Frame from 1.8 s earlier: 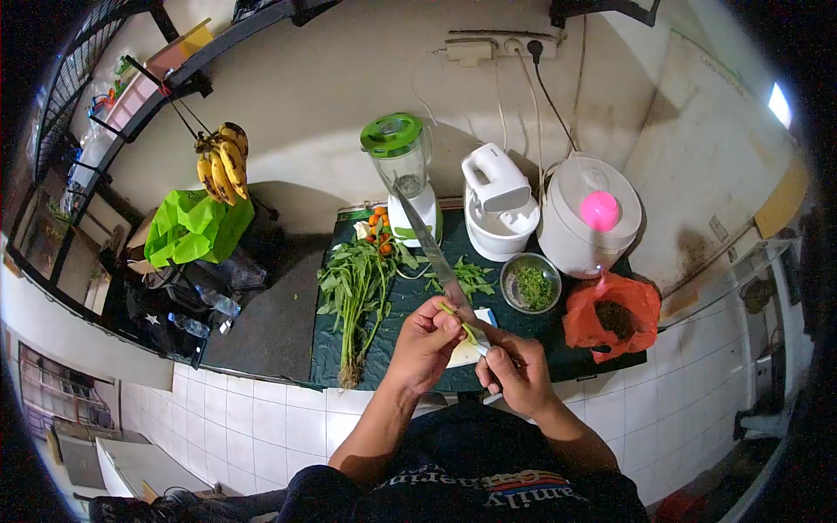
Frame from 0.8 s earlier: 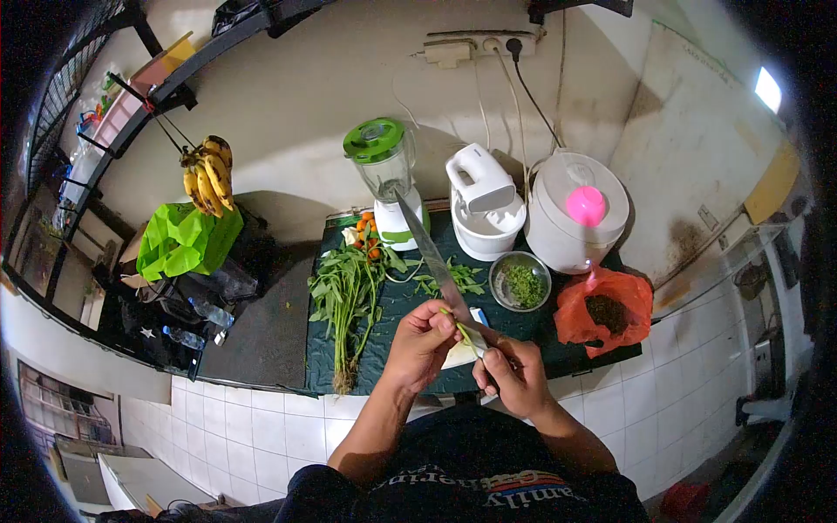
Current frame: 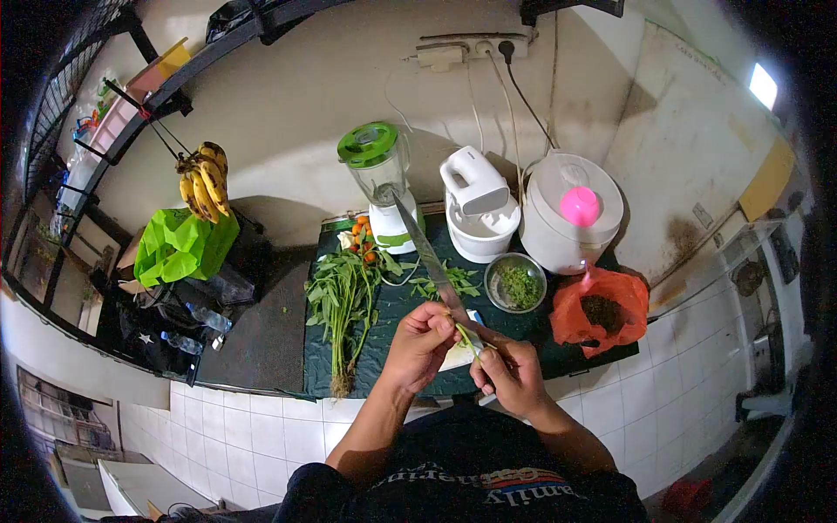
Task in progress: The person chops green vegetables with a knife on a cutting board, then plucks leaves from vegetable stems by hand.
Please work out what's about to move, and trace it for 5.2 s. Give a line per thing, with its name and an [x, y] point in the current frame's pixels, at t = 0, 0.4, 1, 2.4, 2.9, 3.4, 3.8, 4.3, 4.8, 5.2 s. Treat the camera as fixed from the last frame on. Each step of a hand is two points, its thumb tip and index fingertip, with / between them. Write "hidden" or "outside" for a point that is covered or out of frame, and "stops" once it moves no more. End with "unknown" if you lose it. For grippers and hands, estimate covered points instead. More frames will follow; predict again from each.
long kitchen knife: [438, 273] [435, 285] [439, 300] [469, 307] [465, 326] [474, 338] [478, 352] [480, 357] [474, 350] [472, 352]
bunch of thin green stems: [464, 336] [470, 348] [458, 356] [414, 322] [415, 316] [420, 315] [427, 328] [434, 332] stops
left hand: [445, 319]/[447, 318] [449, 331]/[451, 330] [437, 339]/[440, 334] [409, 311]/[408, 309] [407, 308]/[406, 309] [411, 311]/[407, 311] [429, 327]/[425, 322] [439, 338]/[438, 334] stops
right hand: [482, 352]/[465, 326] [478, 360]/[462, 338] [474, 360]/[456, 342] [486, 335]/[479, 347] [482, 348]/[477, 360] [488, 360]/[487, 371] [495, 374]/[494, 379] [492, 378]/[496, 383] [488, 374]/[491, 375] [485, 377]/[488, 366]

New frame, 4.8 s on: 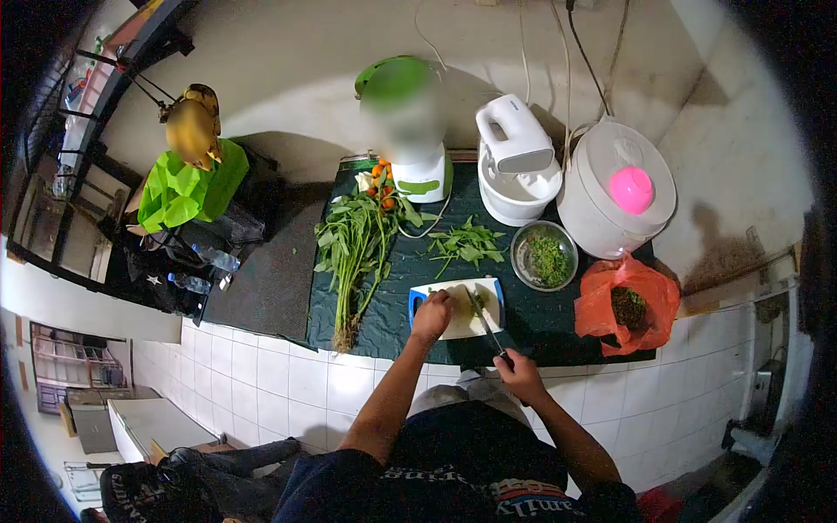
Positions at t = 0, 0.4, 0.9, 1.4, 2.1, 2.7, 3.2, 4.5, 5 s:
long kitchen knife: [488, 328] [485, 329] [468, 315] [462, 310] [462, 306] [461, 303] [459, 304] [455, 310] [452, 310]
right hand: [498, 358]/[502, 358] [494, 360]/[500, 347] [475, 344]/[478, 323] [469, 341]/[473, 320] [468, 336]/[477, 330] [465, 331]/[472, 324] [466, 330]/[471, 322] [463, 337]/[467, 333] [465, 335]/[469, 334]

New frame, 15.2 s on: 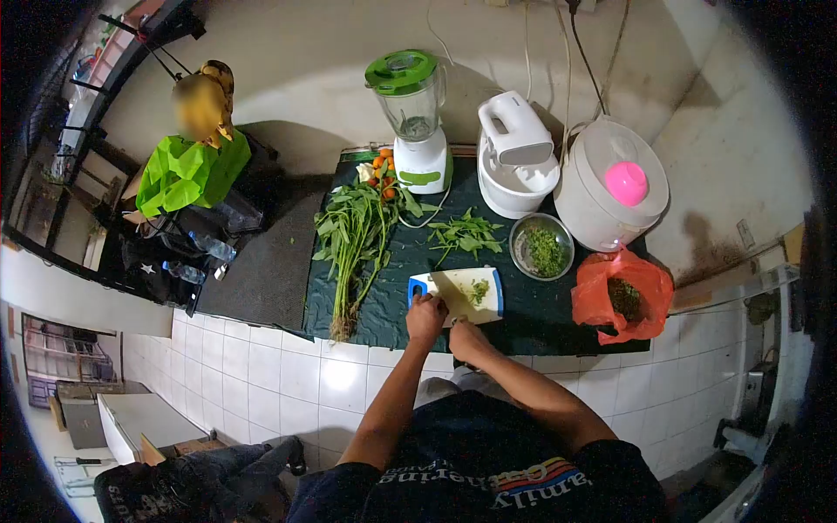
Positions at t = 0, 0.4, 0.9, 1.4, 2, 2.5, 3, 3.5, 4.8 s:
long kitchen knife: [447, 295] [446, 293] [451, 294] [474, 303] [476, 317] [474, 319] [472, 307] stops
left hand: [444, 305]/[439, 304] [444, 309]/[438, 307] [447, 307]/[440, 306] [440, 287]/[440, 282] [444, 251]/[442, 252] [430, 284]/[431, 275] [431, 286]/[429, 281] [441, 255]/[446, 248] [436, 262]/[436, 257]
right hand: [455, 333]/[459, 325] [458, 326]/[462, 319] [463, 330]/[469, 319] [479, 334]/[489, 329] [487, 349]/[498, 346] [481, 352]/[494, 341] [482, 339]/[492, 338] [487, 345]/[500, 345] [481, 353]/[493, 347]

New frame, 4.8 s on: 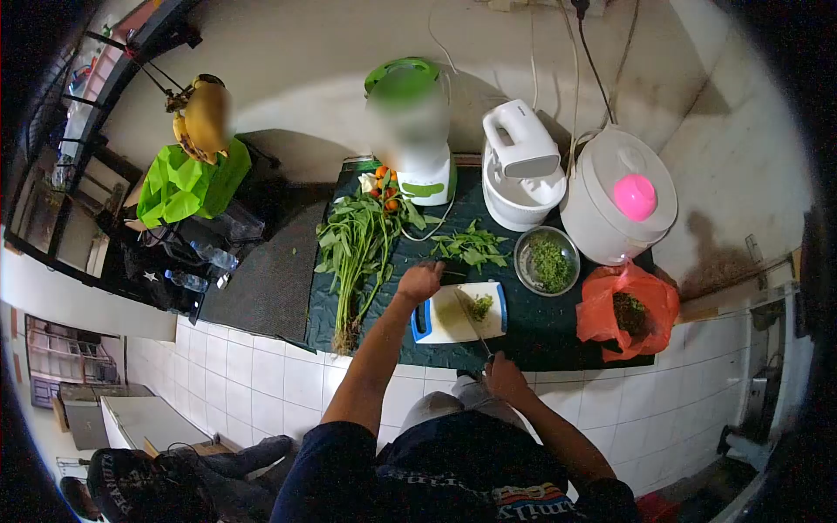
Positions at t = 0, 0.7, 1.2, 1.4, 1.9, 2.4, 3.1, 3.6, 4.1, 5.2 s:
long kitchen knife: [476, 328] [480, 293] [475, 327] [481, 321] [476, 323] [470, 314] [470, 313] [468, 314] stops
left hand: [439, 278]/[439, 271] [444, 287]/[443, 286] [445, 317]/[443, 313] [457, 313]/[455, 308] [457, 315]/[457, 310] [455, 320]/[460, 311] [456, 318]/[458, 312] [453, 319]/[457, 310] [452, 320]/[456, 313] [446, 323]/[451, 312]
right hand: [483, 370]/[496, 363] [499, 328]/[511, 328] [490, 354]/[501, 355] [493, 350]/[503, 351] [486, 352]/[496, 354] [476, 343]/[486, 341] [472, 337]/[479, 336] [473, 351]/[480, 343] [471, 353]/[474, 349] [461, 345]/[464, 346]

